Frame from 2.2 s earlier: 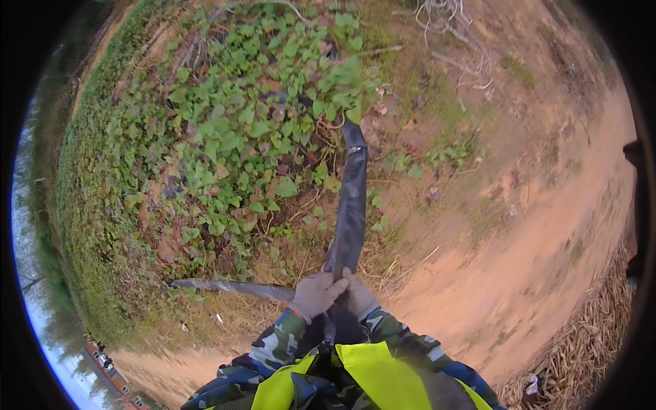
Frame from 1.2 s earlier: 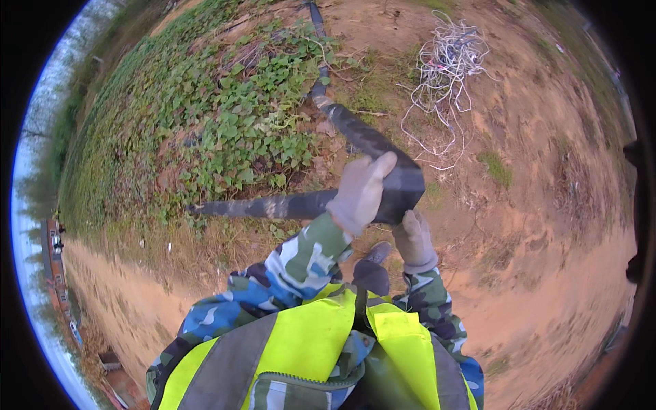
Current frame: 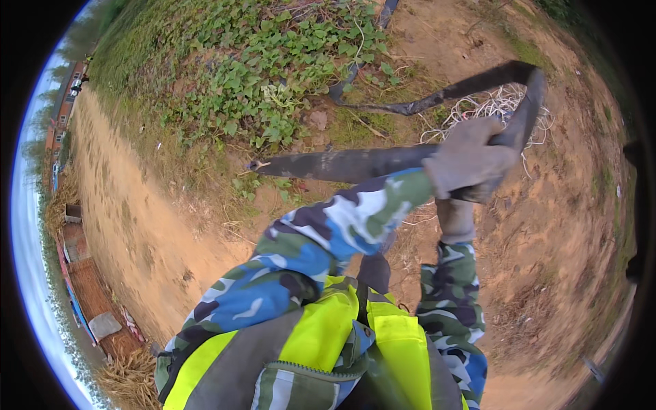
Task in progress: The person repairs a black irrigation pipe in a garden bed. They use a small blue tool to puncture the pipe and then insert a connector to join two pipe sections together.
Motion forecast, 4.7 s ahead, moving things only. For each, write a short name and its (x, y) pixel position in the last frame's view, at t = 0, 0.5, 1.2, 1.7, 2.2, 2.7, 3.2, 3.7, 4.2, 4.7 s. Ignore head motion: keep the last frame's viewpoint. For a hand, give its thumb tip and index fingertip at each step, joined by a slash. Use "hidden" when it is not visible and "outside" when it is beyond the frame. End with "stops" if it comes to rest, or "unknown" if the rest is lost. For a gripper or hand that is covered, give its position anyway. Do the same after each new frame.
black flat irrigation hose: (507, 143) (587, 142) (450, 149) (413, 143) (413, 143) (413, 143) (371, 107) stops
leafy vine bunch with pale stems: (279, 100) (279, 100) (279, 100) (279, 100) (304, 102) (268, 87) (271, 132) (282, 87) (274, 93) (274, 93)
right hand: (462, 182)/(454, 157) (552, 240)/(553, 233) (459, 185)/(458, 189) (340, 94)/(344, 102) (319, 121)/(320, 127) (325, 90)/(329, 94) (331, 90)/(333, 96) (319, 95)/(324, 99) (321, 97)/(327, 98) (323, 101)/(324, 95)

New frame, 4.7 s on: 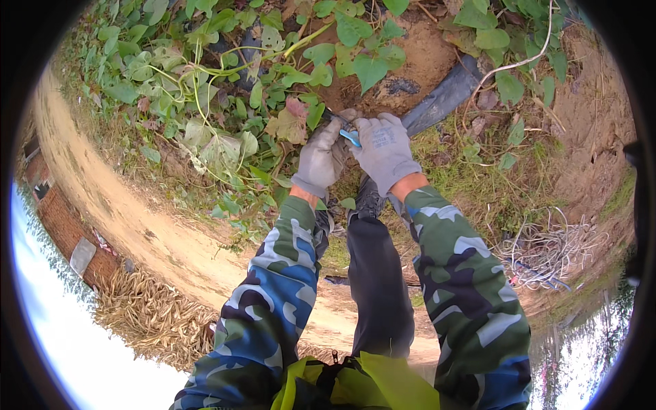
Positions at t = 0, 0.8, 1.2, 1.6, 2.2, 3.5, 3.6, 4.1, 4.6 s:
black flat irrigation hose: (436, 106) (436, 105) (446, 93) (460, 86) (449, 84) (445, 76) (445, 77) (445, 87) (467, 73)
black connector with blue valve handle: (351, 137) (353, 141) (353, 142) (349, 135) (353, 128) (355, 124) (356, 123) (352, 130) (355, 137)
left hand: (333, 120)/(351, 113) (335, 123)/(353, 120) (334, 123)/(353, 115) (341, 122)/(352, 113) (329, 108)/(367, 91) (329, 109)/(358, 100) (331, 108)/(359, 99) (336, 104)/(361, 103) (384, 134)/(381, 124)
right hand: (353, 149)/(360, 128) (352, 154)/(361, 127) (351, 133)/(367, 132) (357, 148)/(373, 136) (351, 131)/(365, 115) (348, 130)/(362, 119) (349, 128)/(360, 116) (352, 129)/(361, 115) (364, 123)/(346, 114)

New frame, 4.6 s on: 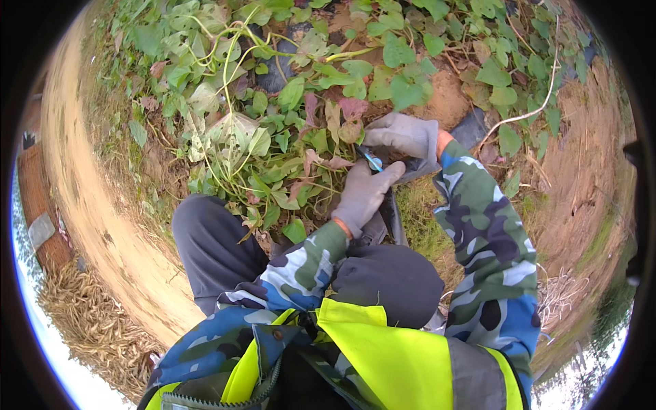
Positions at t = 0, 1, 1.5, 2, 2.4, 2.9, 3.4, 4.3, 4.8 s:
left hand: (400, 167)/(395, 160) (388, 180)/(383, 177) (388, 180)/(384, 171) (331, 133)/(344, 132) (341, 142)/(353, 141) (338, 152)/(347, 140) (330, 136)/(342, 134) (330, 137)/(341, 136) (327, 130)/(341, 134)
right hand: (379, 154)/(360, 143) (372, 166)/(368, 153) (370, 160)/(356, 153) (358, 153)/(360, 162) (354, 148)/(358, 164) (353, 157)/(353, 165) (356, 150)/(368, 162) (357, 151)/(356, 156) (357, 149)/(349, 147)

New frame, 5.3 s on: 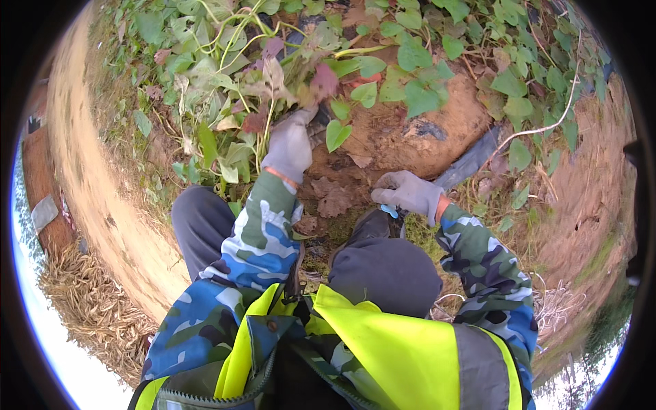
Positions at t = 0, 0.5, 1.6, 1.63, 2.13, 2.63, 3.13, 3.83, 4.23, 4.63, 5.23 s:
leafy vine bunch with pale stems: (234, 87) (234, 87) (247, 88) (247, 92) (205, 116) (231, 79) (231, 79) hidden hidden hidden hidden
left hand: (312, 112)/(322, 104) (332, 141)/(336, 153) (339, 193)/(336, 195) (340, 198)/(339, 199) (344, 294)/(346, 284) (209, 262)/(212, 266) (209, 290)/(212, 294) (634, 165)/(623, 153) (601, 116)/(592, 109) (557, 78)/(539, 63) (558, 69)/(541, 63)
right hand: (374, 197)/(380, 193) (320, 123)/(330, 118) (338, 178)/(342, 173) (339, 180)/(342, 175) (329, 244)/(331, 236) (452, 338)/(445, 338) (489, 362)/(478, 361) (630, 256)/(619, 262) (632, 187)/(627, 195) (622, 165)/(618, 173) (613, 150)/(606, 154)

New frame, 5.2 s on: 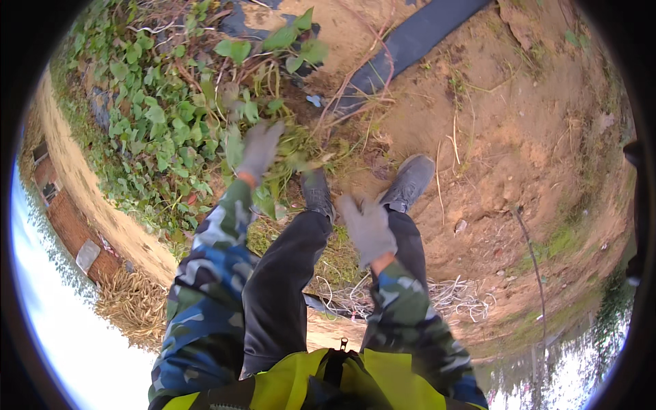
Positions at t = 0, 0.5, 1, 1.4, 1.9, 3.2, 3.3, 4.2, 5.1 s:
black flat irrigation hose: (400, 51) (400, 51) (409, 41) (417, 38) (428, 36) (417, 37) (416, 40) (411, 42) (410, 46)
black connector with blue valve handle: (315, 100) (315, 100) (319, 104) (316, 102) (315, 100) (326, 94) stops
left hand: (277, 121)/(270, 120) (280, 129)/(275, 118) (305, 98)/(308, 96) (303, 97)/(308, 95) (302, 95)/(313, 92) (317, 78)/(316, 94) (318, 77)/(310, 96) (307, 82)/(320, 88) (310, 87)/(317, 86)
right hand: (343, 196)/(343, 198) (329, 108)/(329, 104) (336, 105)/(335, 99) (337, 103)/(336, 98) (314, 114)/(324, 104) (326, 106)/(337, 101) stops

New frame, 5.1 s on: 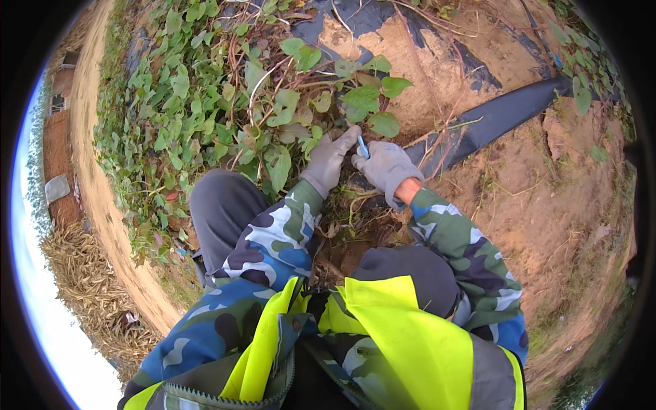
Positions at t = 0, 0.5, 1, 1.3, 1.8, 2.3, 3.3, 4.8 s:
black flat irrigation hose: (474, 129) (474, 127) (476, 126) (475, 126) (476, 127) (477, 126) (481, 132) (587, 114)
black connector with blue valve handle: (362, 147) (361, 146) (360, 146) (360, 146) (361, 146) (361, 145) (374, 180) (477, 201)
left hand: (351, 134)/(356, 136) (352, 124)/(361, 134) (348, 125)/(362, 132) (349, 127)/(359, 130) (348, 129)/(359, 128) (347, 133)/(354, 130) (324, 90)/(340, 88) (432, 90)/(433, 111)
right hand: (354, 160)/(368, 160) (351, 160)/(369, 161) (350, 159)/(368, 157) (351, 159)/(367, 158) (351, 158)/(367, 159) (353, 156)/(365, 158) (365, 190)/(380, 186) (609, 209)/(598, 210)

